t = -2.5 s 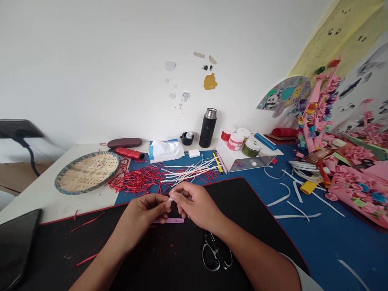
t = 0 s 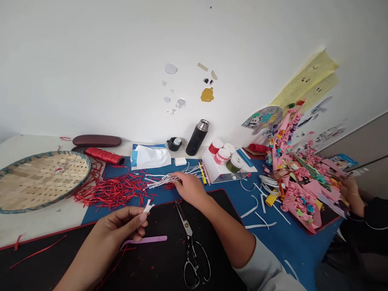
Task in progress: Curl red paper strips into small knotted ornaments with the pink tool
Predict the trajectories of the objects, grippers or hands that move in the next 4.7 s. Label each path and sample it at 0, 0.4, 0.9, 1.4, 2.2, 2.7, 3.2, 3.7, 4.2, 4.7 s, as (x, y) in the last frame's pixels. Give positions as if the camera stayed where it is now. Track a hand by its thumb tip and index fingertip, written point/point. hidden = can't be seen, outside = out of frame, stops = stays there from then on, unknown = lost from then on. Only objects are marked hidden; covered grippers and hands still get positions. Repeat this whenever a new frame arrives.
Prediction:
small white paper-strip knot with red tails: (148, 208) (149, 209) (152, 210) (152, 209) (141, 203) (143, 202) (133, 199) (139, 200) (140, 200) (135, 198)
short red paper strip: hidden (175, 186) (177, 185) (179, 191) (150, 214) (155, 226) (149, 214) (151, 217) (150, 210) (153, 209)
left hand: (152, 214)/(148, 220) (153, 214)/(151, 220) (155, 214)/(153, 222) (156, 214)/(153, 219) (145, 214)/(146, 211) (147, 211)/(145, 211) (137, 207)/(135, 206) (141, 208)/(140, 206) (143, 209)/(141, 209) (142, 204)/(139, 205)
right hand: (174, 181)/(170, 176) (180, 184)/(178, 185) (182, 186)/(181, 188) (185, 194)/(185, 197) (146, 218)/(152, 216) (147, 216)/(148, 213) (160, 201)/(161, 203) (170, 195)/(166, 193) (145, 215)/(146, 220) (170, 188)/(167, 195)

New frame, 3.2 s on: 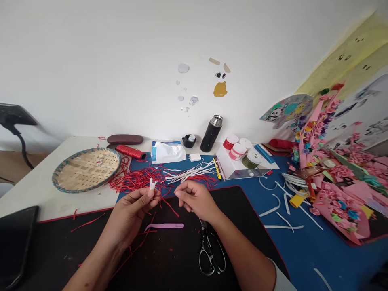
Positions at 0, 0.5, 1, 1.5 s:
right hand: (176, 191)/(176, 193) (184, 186)/(181, 184) (162, 201)/(164, 207) (184, 180)/(182, 187)

